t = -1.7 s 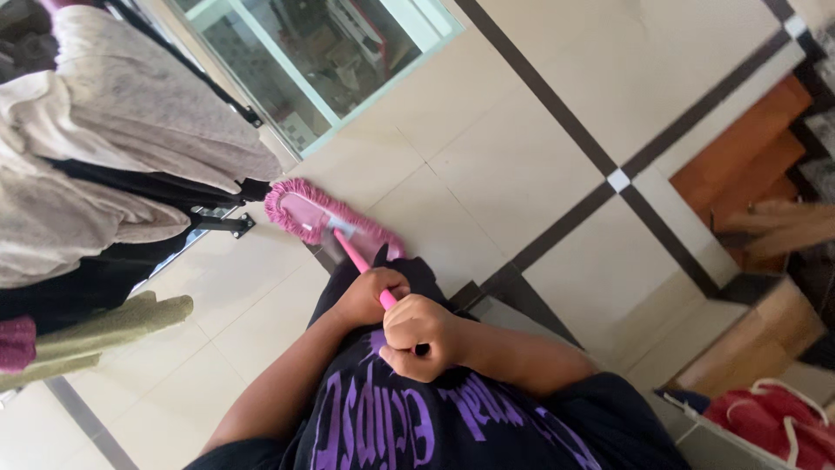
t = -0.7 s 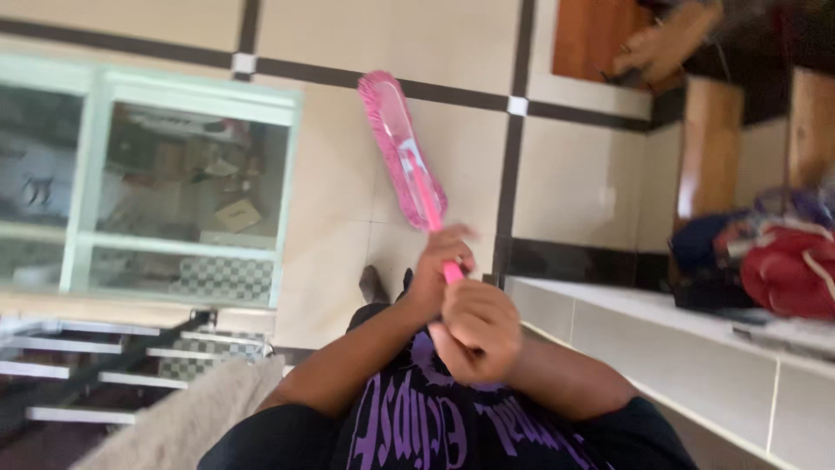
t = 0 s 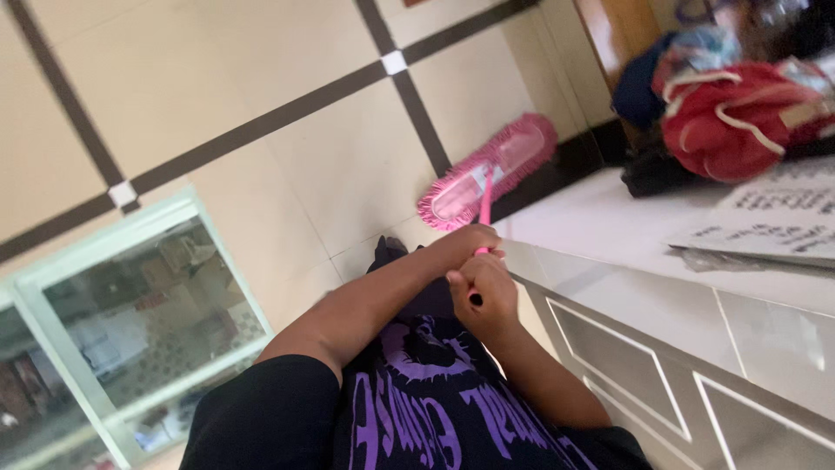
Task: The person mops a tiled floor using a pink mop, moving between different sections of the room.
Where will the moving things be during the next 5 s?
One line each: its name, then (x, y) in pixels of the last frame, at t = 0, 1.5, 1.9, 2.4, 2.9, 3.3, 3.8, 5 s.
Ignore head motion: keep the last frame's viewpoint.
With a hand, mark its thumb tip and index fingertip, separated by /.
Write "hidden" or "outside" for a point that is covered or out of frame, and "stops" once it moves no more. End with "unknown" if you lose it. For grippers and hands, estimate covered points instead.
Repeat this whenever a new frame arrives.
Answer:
pink flat mop: (487, 178) (378, 75) (280, 86) (433, 163) (400, 139) (311, 78) outside (629, 78)
left hand: (503, 259)/(487, 258) (396, 163)/(381, 173) (455, 215)/(438, 219) (473, 291)/(483, 290) (412, 263)/(405, 259) (355, 214)/(339, 213) (379, 188)/(355, 183) (552, 181)/(546, 173)
right hand: (449, 268)/(461, 278) (328, 210)/(356, 221) (452, 267)/(459, 282) (434, 299)/(442, 299) (328, 279)/(343, 282) (270, 253)/(285, 259) (328, 246)/(352, 266) (577, 114)/(582, 136)

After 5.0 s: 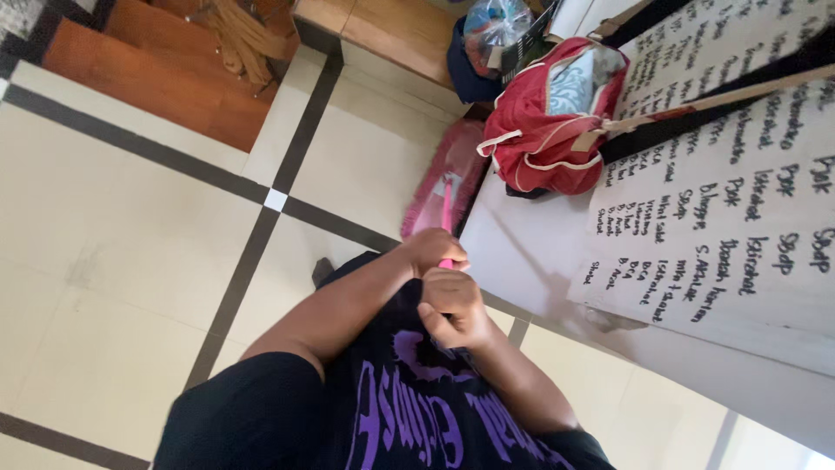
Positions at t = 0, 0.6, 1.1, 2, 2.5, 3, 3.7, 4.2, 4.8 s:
pink flat mop: (447, 185) (325, 152) (240, 173) (249, 127) (176, 234) (183, 227) (195, 229) (27, 306) (101, 261)
left hand: (459, 274)/(450, 269) (342, 246)/(330, 252) (344, 242)/(336, 248) (357, 203)/(341, 216) (342, 242)/(334, 245) (417, 257)/(407, 256) (348, 263)/(336, 278) (275, 263)/(278, 255) (375, 282)/(349, 286)
right hand: (423, 306)/(440, 314) (253, 328)/(279, 321) (255, 350)/(298, 334) (288, 252)/(315, 256) (290, 269)/(320, 293) (365, 383)/(399, 354) (256, 369)/(274, 343) (266, 272)/(270, 279) (431, 373)/(433, 348)

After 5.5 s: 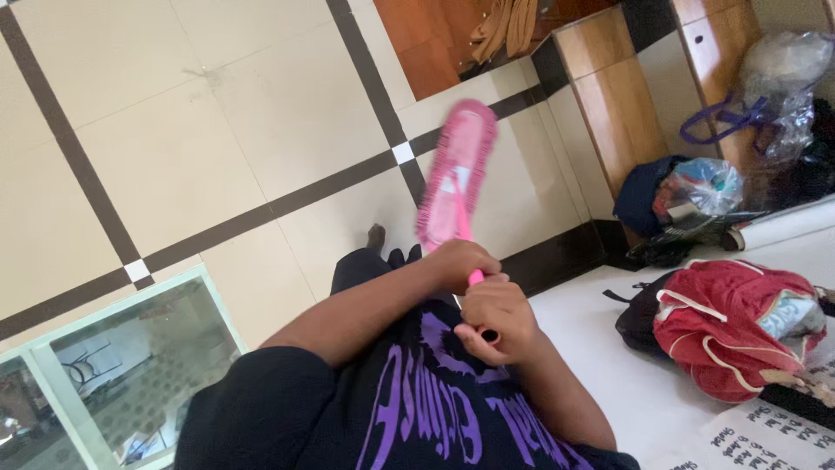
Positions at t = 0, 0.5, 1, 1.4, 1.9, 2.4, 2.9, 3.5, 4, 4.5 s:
pink flat mop: (457, 183) (315, 136) (507, 203) (602, 295) (593, 253) (533, 170) (403, 127) (420, 192) (462, 263) (461, 305)
left hand: (491, 286)/(481, 279) (457, 236)/(438, 238) (534, 368)/(536, 363) (557, 376)/(553, 360) (544, 331)/(521, 311) (507, 275)/(485, 266) (464, 260)/(447, 256) (529, 315)/(503, 311) (534, 330)/(513, 325) (530, 318)/(519, 307)
right hand: (456, 324)/(472, 324) (488, 272)/(478, 289) (610, 467)/(597, 463) (577, 367)/(573, 383) (520, 323)/(529, 343) (454, 281)/(471, 292) (430, 311)/(454, 305) (586, 414)/(599, 409) (556, 430)/(566, 422) (547, 379)/(555, 384)

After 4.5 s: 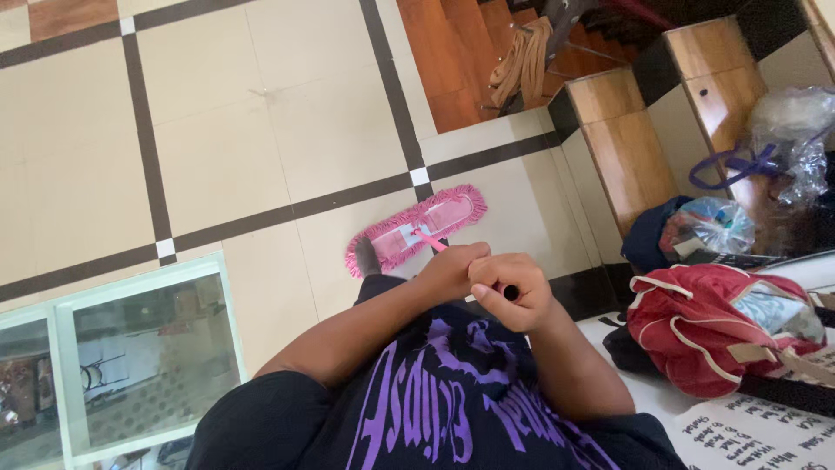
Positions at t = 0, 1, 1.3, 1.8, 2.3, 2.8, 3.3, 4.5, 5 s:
pink flat mop: (417, 232) (268, 68) outside outside outside outside outside outside outside
left hand: (492, 276)/(483, 267) (362, 163)/(354, 165) (358, 86)/(345, 89) (384, 39)/(363, 53) (392, 36)/(382, 35) outside outside outside outside
right hand: (480, 287)/(487, 295) (334, 177)/(351, 175) (331, 76)/(344, 73) outside outside outside outside outside outside

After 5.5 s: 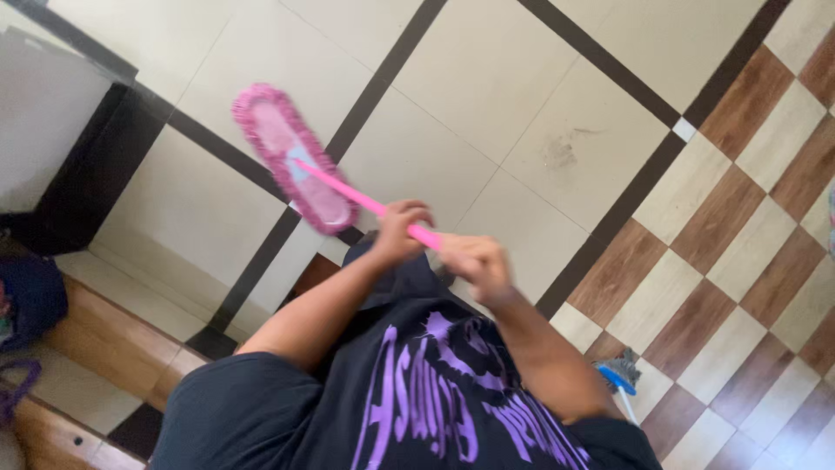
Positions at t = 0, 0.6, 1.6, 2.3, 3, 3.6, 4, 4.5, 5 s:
pink flat mop: (301, 164) (545, 133) (108, 170) outside outside outside outside outside outside
left hand: (434, 237)/(430, 224) (543, 259)/(540, 250) (280, 212)/(268, 215) (401, 65)/(382, 70) (500, 82)/(484, 77) outside outside (115, 6)/outside outside
right hand: (457, 259)/(467, 273) (479, 313)/(502, 323) (243, 259)/(272, 249) (395, 8)/(405, 31) outside/(434, 5) outside outside outside outside

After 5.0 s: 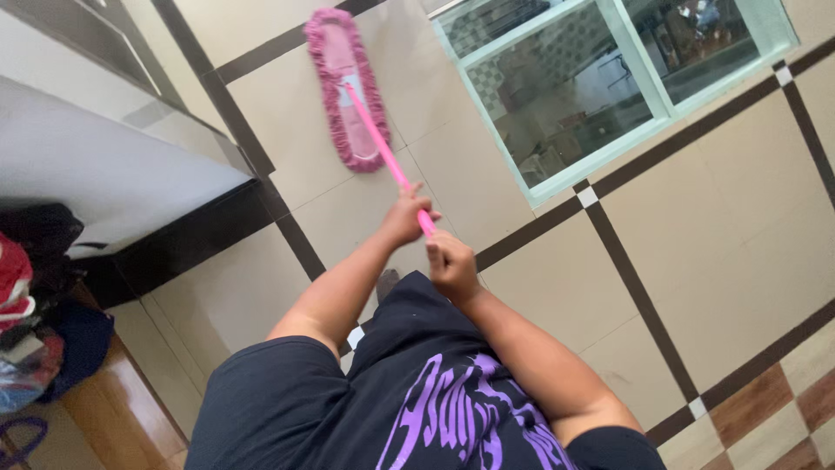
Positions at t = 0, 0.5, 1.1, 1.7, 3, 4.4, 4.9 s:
pink flat mop: (350, 93) (535, 197) (466, 222) outside outside outside outside
left hand: (439, 216)/(426, 213) (527, 289)/(515, 279) (557, 301)/(543, 298) (367, 19)/(354, 27) outside outside outside
right hand: (430, 239)/(433, 250) (481, 287)/(486, 309) (545, 350)/(535, 351) outside/(357, 33) outside outside outside

